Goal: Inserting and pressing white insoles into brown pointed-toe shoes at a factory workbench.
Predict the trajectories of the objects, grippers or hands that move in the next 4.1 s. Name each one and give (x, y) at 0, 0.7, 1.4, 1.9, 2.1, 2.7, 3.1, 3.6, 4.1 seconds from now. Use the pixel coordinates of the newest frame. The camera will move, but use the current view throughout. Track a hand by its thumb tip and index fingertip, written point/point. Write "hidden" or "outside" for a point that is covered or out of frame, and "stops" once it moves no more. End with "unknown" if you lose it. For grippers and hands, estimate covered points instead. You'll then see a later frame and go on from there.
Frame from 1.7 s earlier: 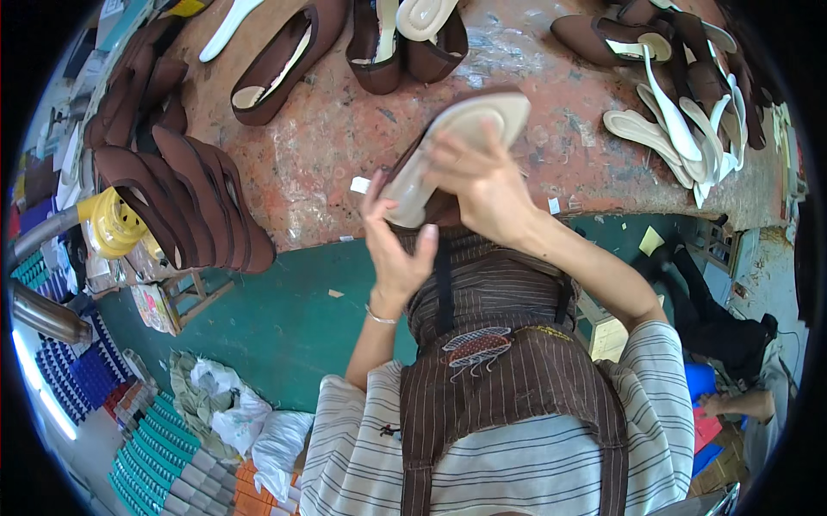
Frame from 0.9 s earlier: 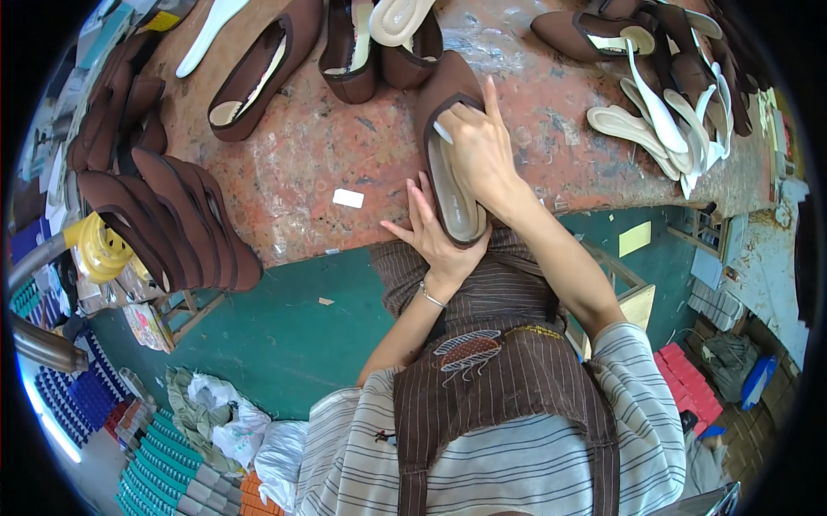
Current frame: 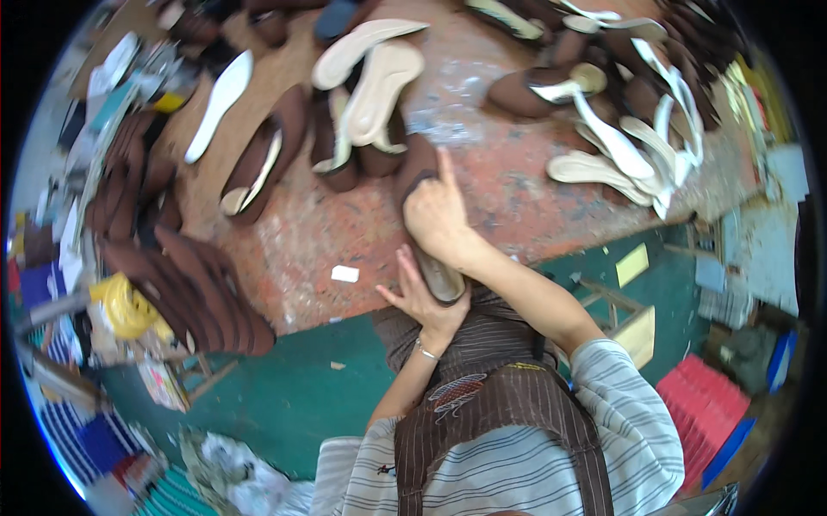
brown pointed-toe shoe: (426, 217) (117, 235) (140, 304) hidden hidden hidden hidden hidden hidden
nested stack of brown shoes: (191, 292) (191, 292) (174, 293) (66, 235) (105, 197) (109, 210) stops
brown pointed-toe shoe: (265, 155) (265, 155) (265, 155) (265, 155) (265, 155) (343, 225) (369, 262) (369, 257) (372, 248)
beige and white insole: (594, 172) (590, 152) (619, 121) (496, 216) (495, 231) (527, 181) (414, 238) (396, 250) (404, 247)
left hand: (469, 276)/(399, 255) (168, 317)/(149, 306) (236, 306)/(183, 356) (57, 259)/(61, 261) (122, 218)/(104, 221) (324, 302)/(305, 299) (382, 308)/(300, 275) (385, 313)/(298, 278) (360, 306)/(333, 265)
right hand: (416, 208)/(425, 209) (592, 160)/(586, 140) (610, 109)/(624, 88) (518, 181)/(480, 182) (517, 189)/(476, 199) (545, 209)/(532, 176) (385, 290)/(367, 279) (373, 298)/(353, 286) (371, 306)/(342, 296)

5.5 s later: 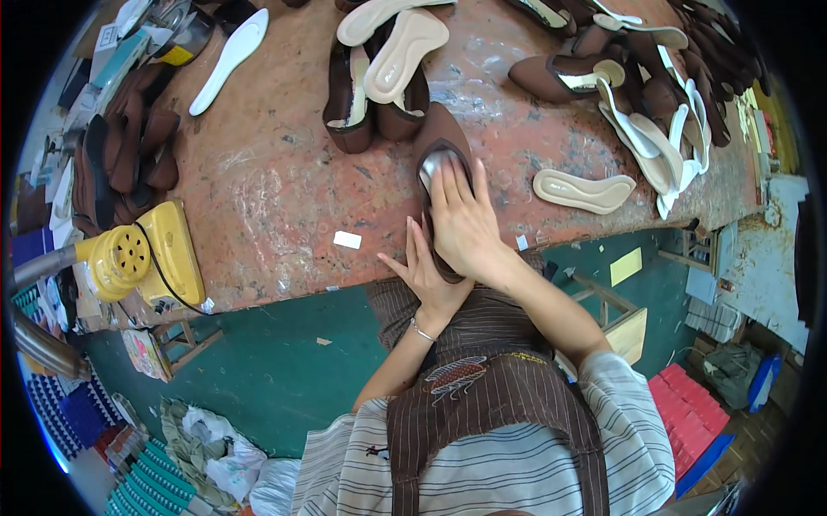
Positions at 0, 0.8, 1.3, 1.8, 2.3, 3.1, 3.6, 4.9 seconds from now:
brown pointed-toe shoe: (442, 174) (417, 185) (74, 175) (90, 155) hidden hidden hidden hidden
beige and white insole: (439, 181) (426, 241) hidden hidden hidden hidden hidden hidden
brown pointed-toe shoe: (565, 76) (565, 76) (565, 76) (565, 76) outside hidden hidden hidden
brown pointed-toe shoe: hidden (634, 77) (634, 77) (657, 76) outside hidden hidden hidden
bunch of white and beige insoles: hidden (686, 112) (686, 112) (686, 112) (686, 112) (686, 112) (664, 105) (594, 28)
left hand: (480, 259)/(409, 226) (457, 252)/(408, 222) (77, 217)/(60, 223) (109, 125)/(79, 141) outside outside outside (539, 112)/(556, 96)
right hand: (434, 209)/(442, 160) (410, 178)/(417, 171) (634, 88)/(659, 66) (629, 86)/(628, 81) outside outside (693, 119)/(706, 135) (628, 116)/(629, 95)

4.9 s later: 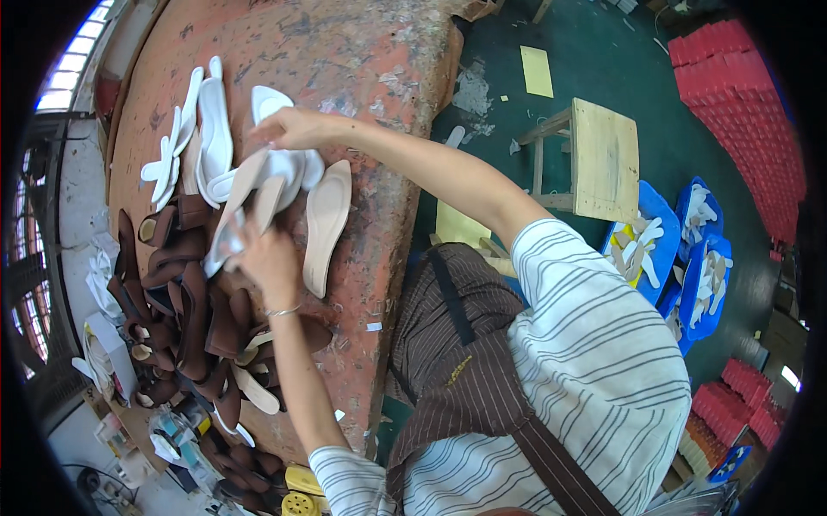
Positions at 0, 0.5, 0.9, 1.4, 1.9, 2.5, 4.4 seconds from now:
beige and white insole: (454, 138) (454, 138) (454, 138) (454, 146) (465, 145) (493, 58) (316, 263)
brown pointed-toe shoe: hidden hidden hidden hidden hidden (188, 333) (226, 355)
brown pointed-toe shoe: (291, 338) hidden hidden hidden hidden (277, 342) (283, 420)
left hand: (280, 237)/(268, 212) (208, 292)/(209, 282) (413, 98)/(374, 54) (399, 105)/(362, 69) (436, 89)/(408, 49) (340, 335)/(276, 331) (263, 371)/(258, 379)
right hand: (282, 141)/(261, 132) (479, 157)/(475, 157) (436, 185)/(433, 188) (422, 176)/(421, 182) (472, 182)/(468, 176) (501, 87)/(492, 75) (302, 237)/(301, 254)

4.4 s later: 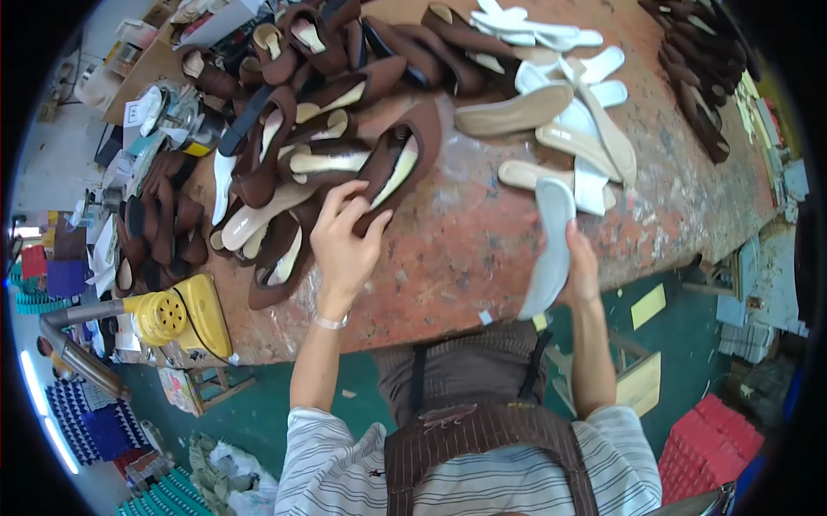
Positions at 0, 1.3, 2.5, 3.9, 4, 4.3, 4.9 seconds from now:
beige and white insole: (550, 248) (409, 296) (400, 302) (263, 329) (255, 332) stops
brown pointed-toe shoe: (394, 164) (384, 307) (401, 264) (270, 324) (262, 326) (241, 298) (244, 307)
beige and white insole: (513, 112) (513, 112) (513, 112) (513, 109) (501, 114) (583, 105) (528, 225)
left hand: (384, 217)/(371, 214) (393, 347)/(335, 303) (445, 321)/(382, 305) (271, 365)/(258, 375) (260, 366)/(250, 376) (221, 308)/(206, 309) (301, 59)/(282, 35)
right hand: (567, 226)/(537, 222) (388, 329)/(371, 319) (406, 294)/(397, 281) (516, 122)/(503, 95) (517, 125)/(505, 105) (572, 123)/(575, 97) (543, 195)/(509, 196)

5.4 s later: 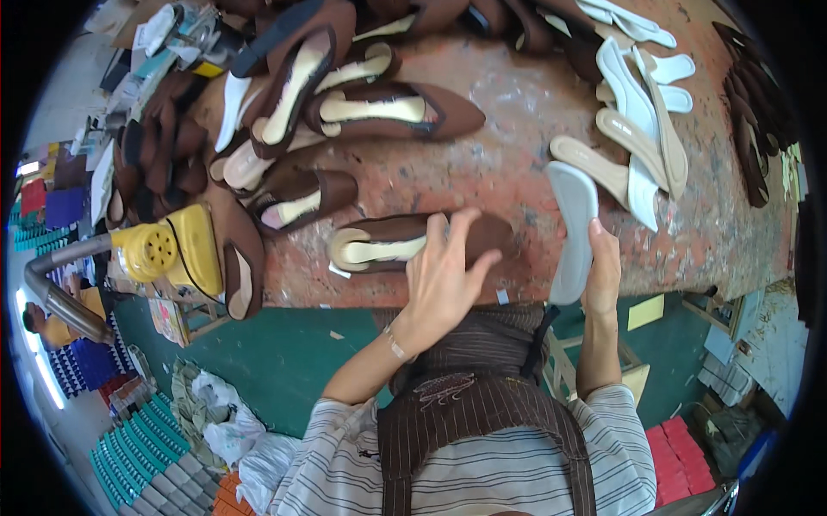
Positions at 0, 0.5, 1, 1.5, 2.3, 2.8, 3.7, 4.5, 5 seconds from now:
beige and white insole: (571, 232) (444, 236) (428, 256) (427, 244) (438, 256) (429, 217) hidden (215, 261) (215, 261)
brown pointed-toe shoe: (416, 243) (399, 246) (410, 244) (413, 256) (436, 223) (441, 214) (225, 249) (209, 249) (209, 249)
beige and white insole: (597, 165) (597, 165) (597, 165) (597, 165) (597, 165) (597, 165) (638, 174) (571, 238) (614, 259)
brown pointed-toe shoe: (471, 2) (471, 2) (471, 2) (471, 2) (471, 2) (471, 2) (471, 2) (471, 2) (522, 87)
left hand: (489, 258)/(472, 210) (393, 287)/(369, 260) (402, 306)/(338, 245) (373, 269)/(370, 255) (473, 287)/(400, 255) (471, 282)/(408, 252) (251, 294)/(241, 288) (357, 155)/(337, 117) (510, 135)/(491, 121)
right hand: (588, 221)/(552, 213) (413, 272)/(400, 262) (395, 294)/(381, 270) (430, 279)/(414, 264) (439, 225)/(437, 197) (424, 247)/(436, 205) (642, 174)/(644, 149) (597, 207)/(556, 200) (643, 238)/(603, 217)

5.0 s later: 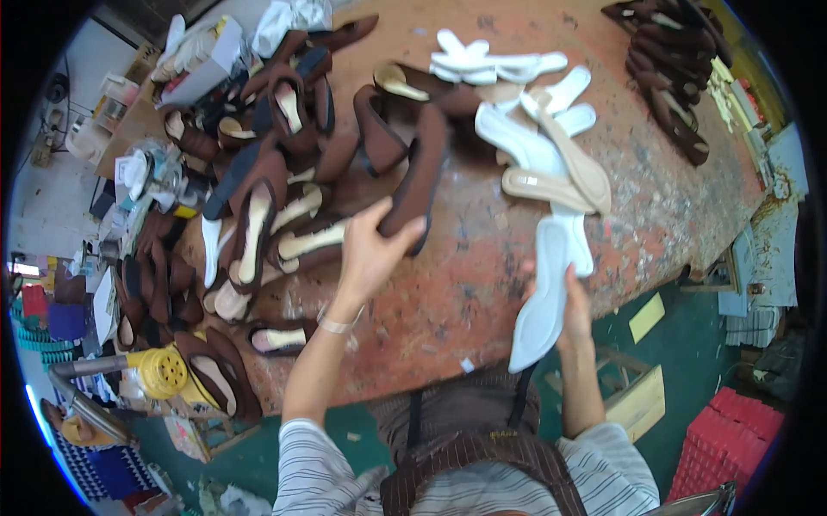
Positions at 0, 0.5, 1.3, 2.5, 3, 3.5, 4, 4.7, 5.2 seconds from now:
beige and white insole: (543, 297) (451, 337) (410, 345) (407, 356) (392, 318) (416, 360) (318, 372) (212, 373) (205, 364)
brown pointed-toe shoe: (416, 178) (394, 341) (380, 345) (397, 317) (399, 313) (399, 316) (194, 354) (212, 357) (202, 349)
beige and white insole: (574, 155) (574, 155) (574, 155) (574, 155) (574, 155) (574, 155) (555, 133) (567, 154) (594, 181)
left hand: (413, 229)/(397, 220) (370, 386)/(364, 378) (369, 391)/(350, 352) (451, 361)/(376, 350) (454, 360)/(380, 345) (453, 359)/(380, 343) (230, 420)/(205, 406) (229, 385)/(231, 403) (375, 160)/(375, 136)
right hand: (574, 261)/(530, 260) (434, 362)/(416, 351) (377, 389)/(358, 378) (410, 334)/(395, 309) (402, 327)/(397, 296) (389, 302)/(393, 291) (563, 184)/(571, 154) (574, 146)/(557, 140) (601, 198)/(576, 164)

